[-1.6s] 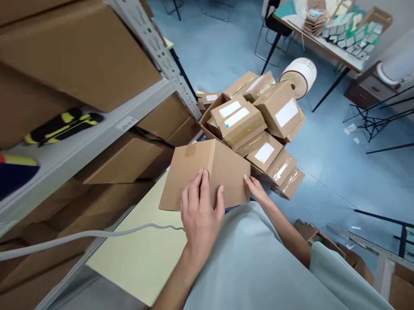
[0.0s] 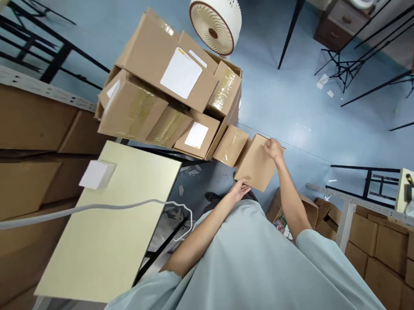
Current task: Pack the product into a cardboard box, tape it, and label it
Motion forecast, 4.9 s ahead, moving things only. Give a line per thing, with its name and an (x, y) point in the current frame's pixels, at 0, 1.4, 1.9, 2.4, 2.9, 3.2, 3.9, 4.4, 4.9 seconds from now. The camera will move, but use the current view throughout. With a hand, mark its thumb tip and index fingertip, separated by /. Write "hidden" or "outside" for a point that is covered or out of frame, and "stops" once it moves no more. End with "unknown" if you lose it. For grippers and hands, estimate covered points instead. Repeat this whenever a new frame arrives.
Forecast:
sealed brown cardboard box: (257, 163) hidden hidden (260, 151) stops
left hand: (249, 181)/(246, 181) outside outside outside outside (334, 286)/(333, 280) (341, 253)/(339, 248) (318, 237)/(319, 235) (297, 216)/(300, 215)
right hand: (261, 143)/(267, 139) outside outside outside outside outside/(317, 308) (344, 280)/(333, 268) (316, 241)/(313, 239) (295, 218)/(298, 219)

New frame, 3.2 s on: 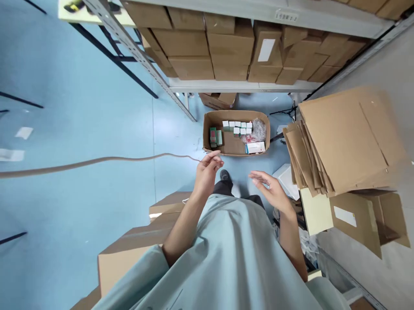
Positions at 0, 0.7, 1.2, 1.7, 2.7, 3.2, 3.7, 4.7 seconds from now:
green product box with pink picture: (226, 124) (226, 124) (226, 124) (226, 124) (223, 141) (236, 148) (253, 189) outside
left hand: (221, 160)/(219, 155) (200, 125)/(198, 124) (217, 121)/(216, 119) (222, 128)/(219, 123) (220, 141)/(222, 137) (226, 149)/(236, 143) (247, 179)/(262, 185) outside
right hand: (253, 181)/(248, 174) (224, 122)/(224, 126) (223, 122)/(225, 123) (225, 129)/(224, 125) (227, 143)/(224, 138) (240, 155)/(239, 144) (246, 199)/(261, 191) outside

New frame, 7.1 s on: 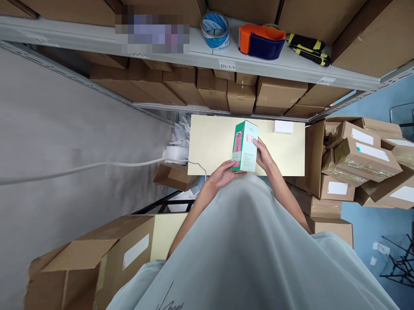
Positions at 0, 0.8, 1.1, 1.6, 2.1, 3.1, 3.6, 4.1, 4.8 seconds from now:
green product box with pink picture: (245, 146) (240, 144) (241, 144) (237, 143) (241, 147) (237, 150) stops
left hand: (236, 160)/(245, 160) (239, 162)/(233, 151) (231, 155)/(237, 153) (238, 163)/(238, 156) (239, 166)/(237, 157) (235, 170)/(231, 160) (228, 168)/(237, 164) (237, 169)/(229, 161) (234, 170)/(234, 162)
right hand: (252, 139)/(246, 135) (244, 148)/(246, 139) (247, 147)/(246, 141) (248, 145)/(247, 138) (246, 151)/(246, 142) (241, 154)/(243, 142) (244, 155)/(240, 146) (244, 152)/(245, 144) (245, 152)/(240, 145)

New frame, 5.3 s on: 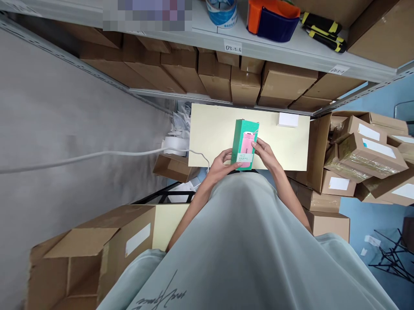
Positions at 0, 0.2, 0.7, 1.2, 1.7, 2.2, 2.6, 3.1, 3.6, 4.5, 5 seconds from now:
green product box with pink picture: (245, 145) (243, 144) (247, 149) (246, 159) (238, 139) (215, 129) (210, 121) (207, 114) stops
left hand: (242, 164)/(234, 150) (245, 162)/(234, 149) (243, 165)/(241, 154) (237, 160)/(235, 145) (230, 156)/(222, 144) (196, 137)/(196, 134) (190, 127)/(190, 126) (169, 159)/(170, 157) (161, 265)/(166, 252) outside outside
right hand: (250, 143)/(246, 136) (246, 144)/(246, 138) (250, 153)/(248, 139) (247, 167)/(251, 145) (231, 140)/(233, 138) (196, 126)/(202, 124) (195, 127)/(200, 124) (197, 145)/(201, 141) (195, 213)/(197, 201) outside outside

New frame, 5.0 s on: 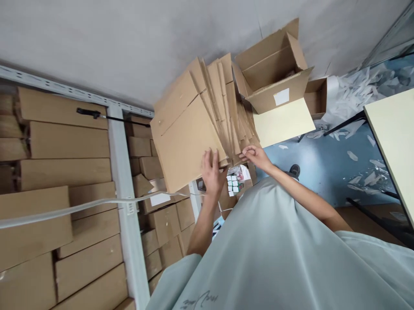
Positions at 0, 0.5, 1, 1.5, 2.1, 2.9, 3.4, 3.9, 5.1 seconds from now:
bunch of flattened cardboard boxes: (210, 112) (206, 111) (191, 105) (179, 104) (200, 105) (203, 98) (187, 99) (183, 97) (207, 108)
single flattened cardboard box: (184, 133) (178, 133) (171, 136) (160, 131) (178, 135) (175, 131) (167, 119) hidden (175, 136)
left hand: (224, 165)/(216, 150) (218, 164)/(203, 144) (201, 151)/(178, 138) (184, 151)/(158, 132) (217, 148)/(197, 138) (215, 147)/(193, 128) (200, 141)/(165, 118) (194, 139)/(160, 116) (213, 154)/(193, 135)
right hand: (239, 151)/(244, 152) (223, 144)/(224, 151) (221, 145)/(220, 144) (217, 151)/(221, 153) (222, 143)/(222, 148) (221, 136)/(220, 143) (234, 139)/(233, 139) (227, 134)/(233, 130) (225, 142)/(225, 146)

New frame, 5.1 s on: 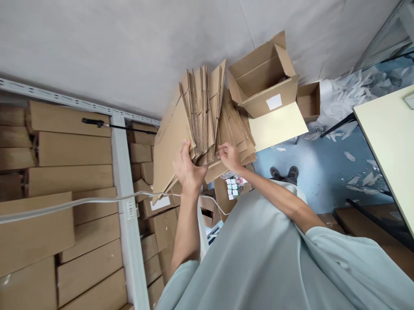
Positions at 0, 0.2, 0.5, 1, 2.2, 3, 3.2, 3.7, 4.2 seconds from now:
bunch of flattened cardboard boxes: (201, 115) (193, 115) (183, 112) (209, 115) (198, 114) stops
single flattened cardboard box: (171, 142) (164, 145) (161, 136) (180, 146) (176, 151) (174, 148) (175, 140) (168, 154) (172, 162)
left hand: (206, 158)/(186, 140) (200, 160)/(175, 141) (192, 156)/(161, 139) (222, 161)/(214, 147) (225, 171)/(214, 156) (189, 184)/(183, 187) (188, 184)/(185, 186) (185, 189)/(190, 193) (187, 209)/(195, 206)
right hand: (219, 146)/(219, 150) (206, 146)/(206, 151) (197, 145)/(199, 150) (236, 150)/(236, 154) (239, 140)/(245, 138) (218, 149)/(228, 146) (219, 148)/(229, 145) (217, 159)/(230, 148) (261, 200)/(274, 188)

